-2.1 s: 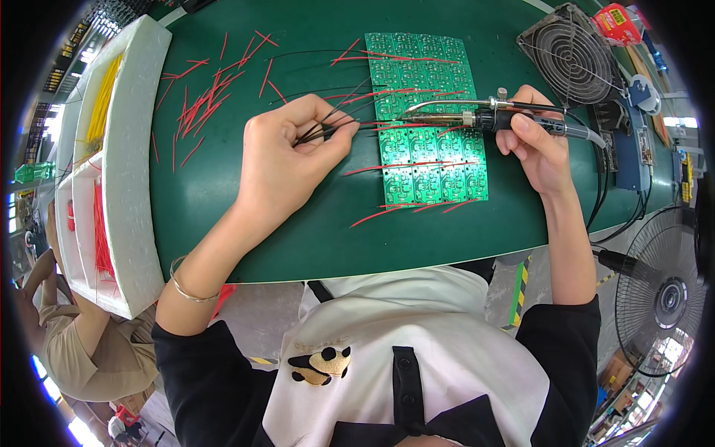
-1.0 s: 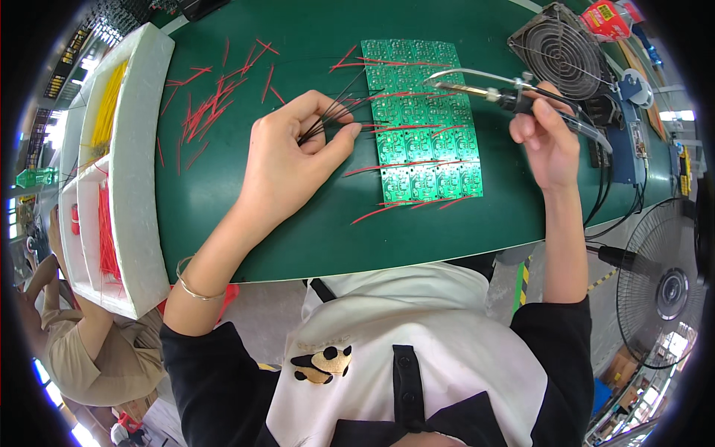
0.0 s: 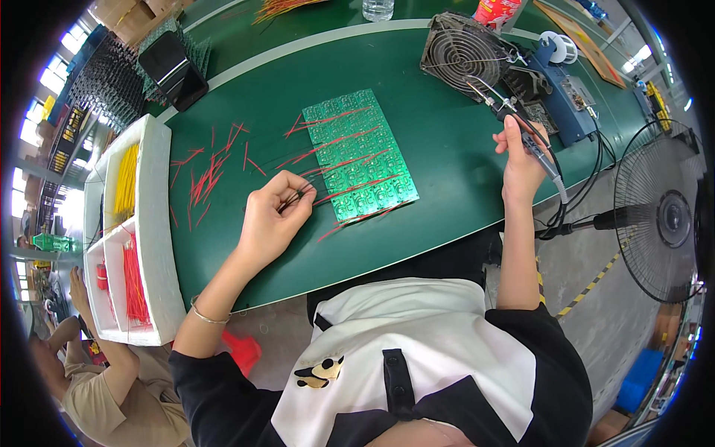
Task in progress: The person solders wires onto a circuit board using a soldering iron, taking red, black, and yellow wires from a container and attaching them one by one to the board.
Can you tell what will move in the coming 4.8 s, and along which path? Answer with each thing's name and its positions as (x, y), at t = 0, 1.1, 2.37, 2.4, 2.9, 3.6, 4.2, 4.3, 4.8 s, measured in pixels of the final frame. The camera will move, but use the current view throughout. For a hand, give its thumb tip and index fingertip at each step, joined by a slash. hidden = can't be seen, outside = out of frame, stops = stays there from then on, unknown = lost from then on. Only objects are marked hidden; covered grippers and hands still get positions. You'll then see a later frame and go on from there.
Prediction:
soldering iron: (511, 117) (514, 110) (437, 180) (437, 181) (438, 184) (439, 183) (503, 128) (510, 125) (514, 130)
bunch of black wires: (295, 198) (337, 162) (321, 186) (321, 186) (321, 190) (319, 191) (329, 178) (307, 166) (353, 216)
left hand: (309, 197)/(304, 197) (332, 169)/(329, 160) (332, 185)/(332, 182) (332, 184)/(332, 183) (327, 192)/(331, 188) (328, 190)/(330, 187) (322, 184)/(325, 178) (297, 171)/(304, 166) (341, 189)/(321, 208)
right hand: (506, 119)/(512, 121) (516, 114)/(515, 113) (453, 175)/(456, 181) (453, 175)/(456, 181) (453, 178)/(456, 184) (453, 178)/(456, 185) (514, 134)/(511, 137) (515, 133)/(515, 137) (519, 134)/(521, 138)

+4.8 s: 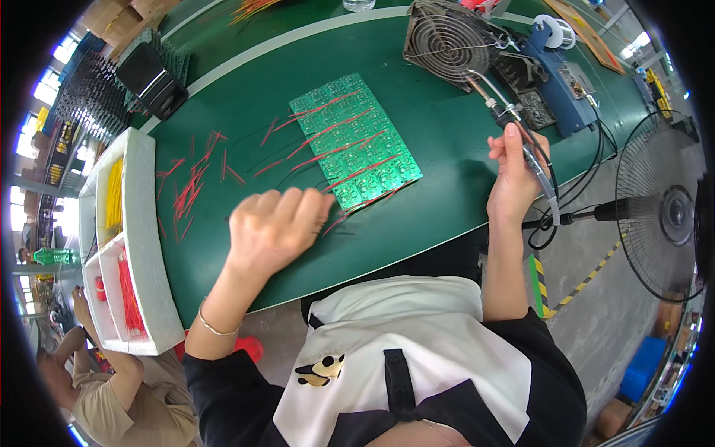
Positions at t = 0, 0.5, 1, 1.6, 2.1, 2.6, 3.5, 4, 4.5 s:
soldering iron: (508, 122) (512, 122) (467, 152) (429, 188) (431, 194) hidden hidden (446, 184) (435, 183)
bunch of black wires: (335, 221) (332, 209) (329, 196) (302, 202) (301, 207) stops
left hand: (322, 193)/(302, 215) (358, 237)/(338, 247) (329, 206)/(312, 190) (315, 197)/(312, 196) (317, 202)/(313, 199) (316, 203)/(313, 200) (317, 203)/(313, 202) (317, 203)/(312, 202) (321, 201)/(317, 195)
right hand: (513, 127)/(515, 130) (514, 126)/(515, 128) (469, 162)/(474, 154) (445, 186)/(450, 189) (450, 188)/(457, 193) unknown

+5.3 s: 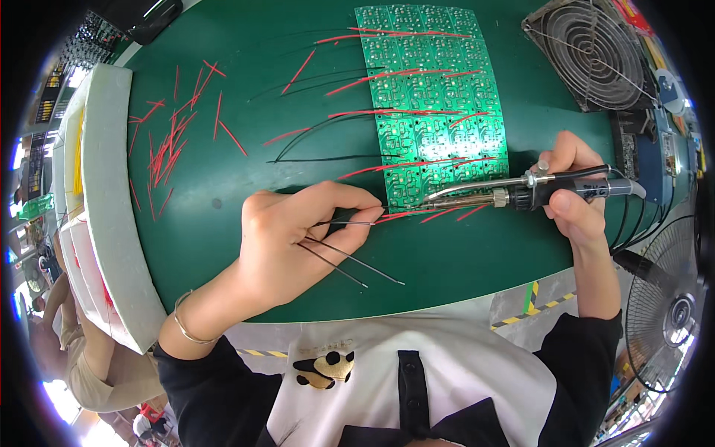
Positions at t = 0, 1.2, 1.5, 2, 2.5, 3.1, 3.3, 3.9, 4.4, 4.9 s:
soldering iron: (531, 196) (532, 196) (528, 200) (529, 195) (528, 194) (537, 188) (545, 179) (597, 193) (580, 178) (588, 175)
bunch of black wires: (330, 244) (321, 245) (321, 245) (322, 246) (324, 246) (329, 235) (330, 231) (232, 124) hidden hidden
right hand: (556, 196)/(560, 183) (561, 196)/(562, 184) (555, 199)/(560, 186) (558, 195)/(561, 184) (556, 197)/(556, 183) (567, 187)/(562, 176) (575, 175)/(569, 167) (609, 207)/(600, 210) (598, 187)/(589, 192) (599, 181)/(590, 191)

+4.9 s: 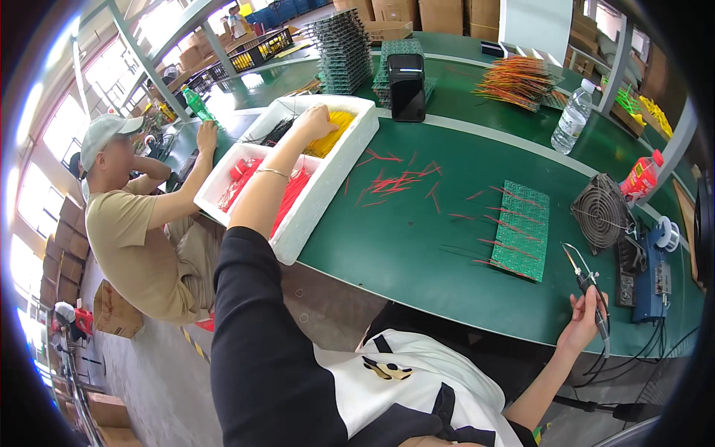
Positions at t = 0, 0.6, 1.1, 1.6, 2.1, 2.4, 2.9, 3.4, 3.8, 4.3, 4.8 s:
soldering iron: (588, 286) (586, 284) (589, 285) (592, 286) (614, 283) (613, 277) (614, 272) (567, 215) (552, 217) stops
bunch of yellow wires: hidden (326, 121) (309, 87) (317, 70) (419, 150) (469, 161) (479, 157) (496, 168) (493, 176) stops
left hand: (333, 126)/(325, 119) (329, 127)/(325, 125) (309, 96)/(310, 100) (316, 70)/(320, 76) (432, 156)/(425, 158) (478, 175)/(473, 177) (489, 174)/(488, 173) (497, 180)/(495, 177) (497, 186)/(495, 181) stops
right hand: (594, 289)/(589, 297) (593, 291)/(589, 295) (597, 291)/(591, 298) (597, 291)/(593, 296) (612, 279)/(613, 284) (612, 275)/(611, 282) (610, 270)/(612, 275) (565, 214)/(566, 219) (557, 217)/(558, 223) stops

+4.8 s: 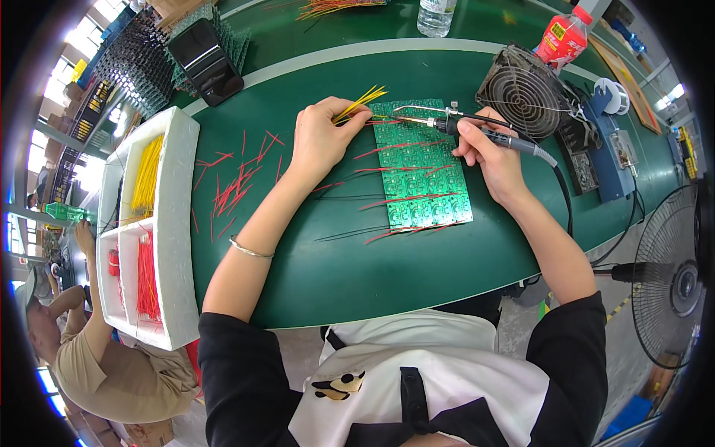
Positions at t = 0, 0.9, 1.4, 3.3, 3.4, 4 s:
soldering iron: (454, 125) (539, 143) (466, 120) (464, 121) (466, 121) (557, 152)
bunch of yellow wires: (356, 105) (356, 98) (357, 105) (357, 107) (358, 106) (337, 83)
left hand: (365, 116)/(360, 111) (363, 108)/(357, 104) (362, 114)/(357, 114) (362, 117)/(355, 116) (363, 116)/(356, 115) (328, 98)/(332, 98)
right hand: (462, 126)/(466, 129) (544, 147)/(546, 153) (468, 112)/(473, 122) (474, 114)/(479, 126) (477, 114)/(481, 125) (562, 159)/(563, 166)

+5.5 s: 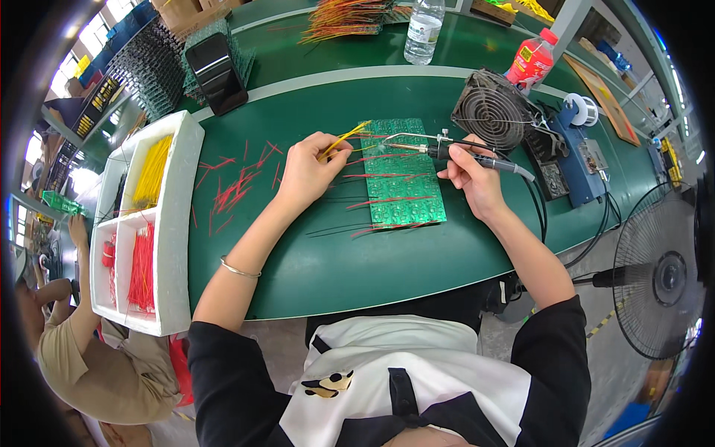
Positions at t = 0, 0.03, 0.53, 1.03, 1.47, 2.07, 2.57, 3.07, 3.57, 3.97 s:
soldering iron: (446, 152) (444, 151) (440, 156) (440, 154) (438, 154) (436, 155) (440, 154) (533, 170) (495, 148) (450, 145)
bunch of yellow wires: (343, 137) (342, 136) (340, 142) (341, 143) (341, 144) (343, 143) (343, 146) (341, 146) (343, 137) (284, 119)
left hand: (344, 150)/(343, 148) (344, 151)/(343, 149) (341, 155)/(342, 153) (342, 156)/(343, 154) (340, 157)/(341, 155) (343, 154)/(344, 151) (342, 155)/(343, 150) (341, 157)/(339, 152) (334, 149)/(334, 152) (293, 133)/(302, 143)

